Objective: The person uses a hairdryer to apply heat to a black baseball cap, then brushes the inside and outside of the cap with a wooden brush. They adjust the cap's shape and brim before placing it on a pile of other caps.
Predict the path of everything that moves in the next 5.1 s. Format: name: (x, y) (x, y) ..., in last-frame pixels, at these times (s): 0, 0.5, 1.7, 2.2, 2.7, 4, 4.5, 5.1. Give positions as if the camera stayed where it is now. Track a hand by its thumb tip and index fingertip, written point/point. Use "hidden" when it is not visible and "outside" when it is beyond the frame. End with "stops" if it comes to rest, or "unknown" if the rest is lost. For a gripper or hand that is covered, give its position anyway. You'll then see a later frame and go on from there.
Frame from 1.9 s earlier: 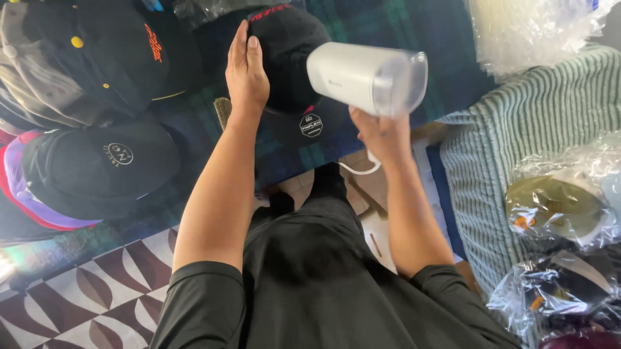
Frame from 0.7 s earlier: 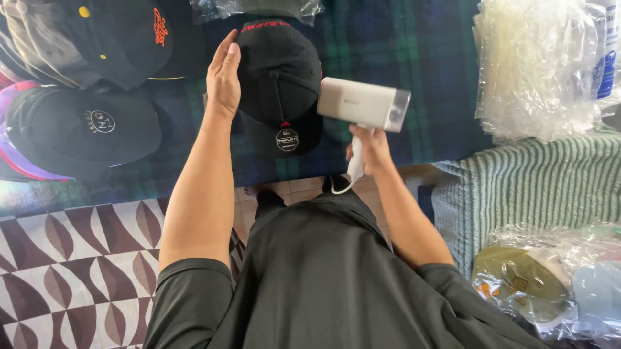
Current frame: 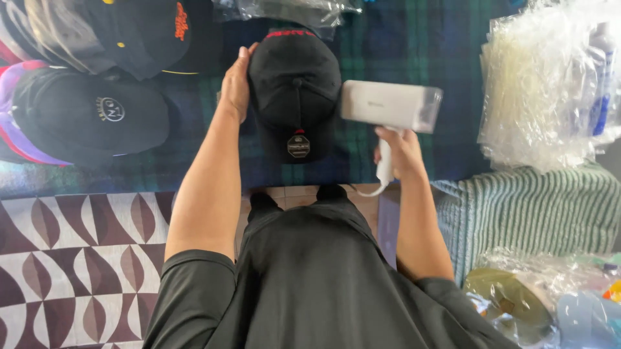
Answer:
white hairdryer: (390, 108) (376, 32) (249, 157) (253, 162) (260, 152) (225, 164) (353, 145) (356, 141)
left hand: (243, 47)/(259, 44) (244, 81)/(260, 95) (282, 163)/(278, 168) (280, 172)/(274, 167) (289, 165)/(274, 154) (231, 188)/(222, 190) (327, 151)/(324, 147) (325, 145)/(323, 145)
right hand: (378, 131)/(378, 127) (380, 49)/(387, 48) (325, 60)/(327, 39) (327, 60)/(329, 39) (332, 61)/(333, 41) (352, 79)/(347, 68) (373, 134)/(358, 132) (379, 152)/(364, 151)

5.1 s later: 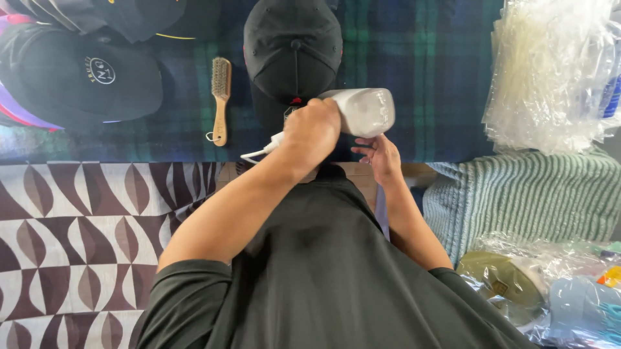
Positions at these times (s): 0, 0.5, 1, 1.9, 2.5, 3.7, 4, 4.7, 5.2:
white hairdryer: (357, 112) (239, 125) (378, 112) (396, 65) stops
wooden brush: (220, 100) (220, 100) (220, 100) (209, 92) (346, 95) (379, 96) (372, 102) (279, 140) (221, 98)
left hand: (325, 117)/(323, 117) (223, 149)/(208, 135) (385, 135)/(377, 125) (227, 118)/(220, 119) (243, 98)/(243, 80) (263, 38)/(261, 13) (261, 41)/(260, 16) (309, 155)/(313, 151) (212, 112)/(204, 114)
right hand: (380, 131)/(366, 130) (378, 135)/(363, 138) (349, 161)/(361, 132) (379, 103)/(400, 89) (354, 124)/(367, 100) (388, 112)/(388, 100) (379, 119)/(385, 111) (295, 179)/(299, 140) (343, 159)/(345, 148)

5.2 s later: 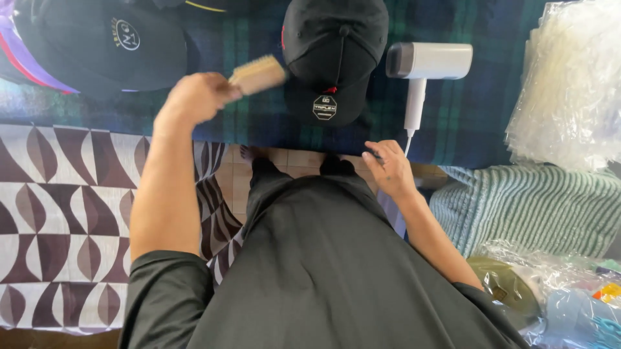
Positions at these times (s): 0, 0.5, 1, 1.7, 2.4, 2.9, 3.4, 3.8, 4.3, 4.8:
black baseball cap with red embroidery: (333, 54) (333, 54) (333, 54) (331, 47) (343, 60) (340, 39) outside outside (317, 98) (284, 109)
wooden brush: (249, 80) (225, 84) (221, 71) (215, 71) stops
left hand: (236, 94)/(227, 95) (230, 106)/(223, 106) (232, 103)/(207, 85) (288, 97)/(289, 89) (280, 108)/(281, 100) (292, 66)/(297, 35) outside (288, 25)/outside (294, 160)/(302, 137) (240, 119)/(241, 124)
right hand: (364, 154)/(367, 143) (370, 123)/(373, 115) (361, 94)/(362, 85) (364, 95)/(366, 84) (370, 109)/(372, 100) (378, 70)/(378, 53) outside (397, 43)/(377, 39) (325, 105)/(345, 127) (329, 108)/(334, 86)

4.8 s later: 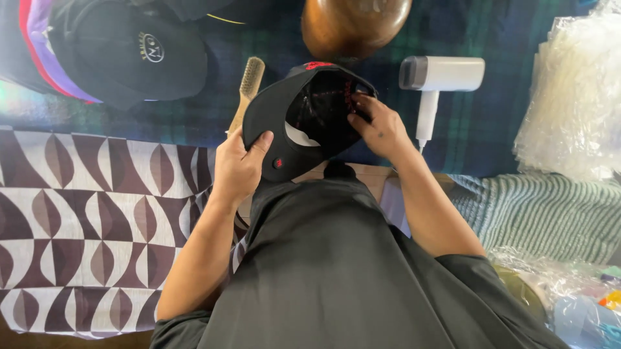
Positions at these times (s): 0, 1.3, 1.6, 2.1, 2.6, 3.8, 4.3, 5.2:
black baseball cap with red embroidery: (309, 118) (330, 113) (349, 113) (322, 152) (314, 145) (332, 142) (321, 141) (313, 130)
wooden brush: (246, 94) (384, 175) (338, 149) (328, 84) (304, 102) (356, 79) (309, 119) (322, 100)
left hand: (269, 128)/(269, 133) (300, 137)/(292, 115) (309, 150)/(307, 125) (283, 162)/(292, 138) (279, 158)/(273, 145) (296, 157)/(295, 137) (299, 159)/(295, 137) (287, 157)/(286, 136)
right hand: (349, 117)/(354, 96) (409, 213)/(399, 193) (343, 170)/(339, 152) (350, 104)/(349, 85) (340, 134)/(337, 121) (371, 99)/(375, 80) (331, 138)/(331, 128) (336, 125)/(339, 103)

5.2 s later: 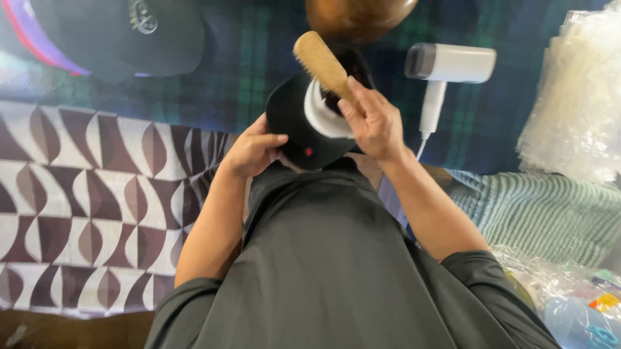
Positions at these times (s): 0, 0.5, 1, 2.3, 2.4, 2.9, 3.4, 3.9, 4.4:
black baseball cap with red embroidery: (315, 111) (321, 81) (308, 76) (318, 93) (322, 90) (321, 87) (302, 100) stops
wooden brush: (330, 73) (302, 128) (354, 116) (369, 120) (351, 113) (351, 117) (317, 76) (314, 78) (336, 67)
white cardboard cap insert: (320, 114) (320, 114) (320, 114) (320, 114) (320, 114) (320, 114) (322, 84) (317, 90) (320, 82)
left hand: (286, 138)/(287, 116) (259, 103)/(267, 98) (255, 98)/(261, 84) (284, 143)/(274, 129) (285, 141)/(277, 129) (284, 133)/(277, 120) (278, 135)/(267, 124) stops
right hand: (341, 106)/(345, 81) (322, 149)/(318, 130) (363, 141)/(367, 128) (376, 141)/(379, 127) (360, 136)/(360, 127) (357, 142)/(355, 134) (326, 95)/(336, 85) (331, 104)/(333, 101) (336, 112)/(342, 108)

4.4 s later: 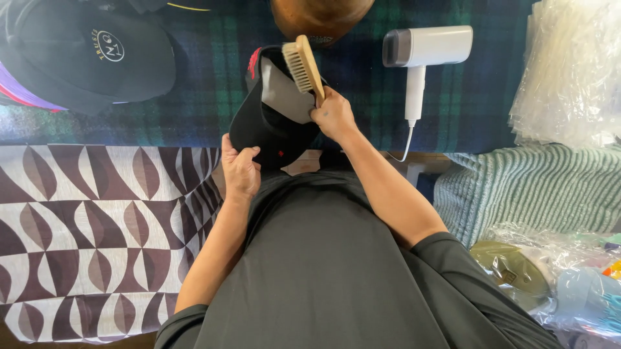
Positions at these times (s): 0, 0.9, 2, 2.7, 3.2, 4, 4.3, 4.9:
black baseball cap with red embroidery: (276, 111) (266, 119) (211, 137) (263, 95) (247, 98) (243, 95) (237, 94) (260, 123)
wooden brush: (309, 72) (322, 114) (283, 83) (284, 128) (312, 111) (271, 127) (267, 136) (309, 54)
white cardboard cap insert: (285, 95) (295, 105) (307, 49) (307, 49) (307, 49) (307, 49) (307, 49) hidden
left hand: (257, 146)/(246, 140) (242, 154)/(230, 142) (182, 187)/(164, 178) (208, 135)/(210, 128) (195, 132)/(196, 124) (199, 149)/(198, 144) (199, 143)/(197, 135) (243, 94)/(244, 75)
right hand: (316, 116)/(321, 112) (324, 142)/(331, 134) (307, 89)/(312, 87) (309, 154)/(302, 142) (326, 136)/(328, 121) (297, 152)/(292, 131) (290, 160)/(285, 141) (291, 99)/(314, 84)

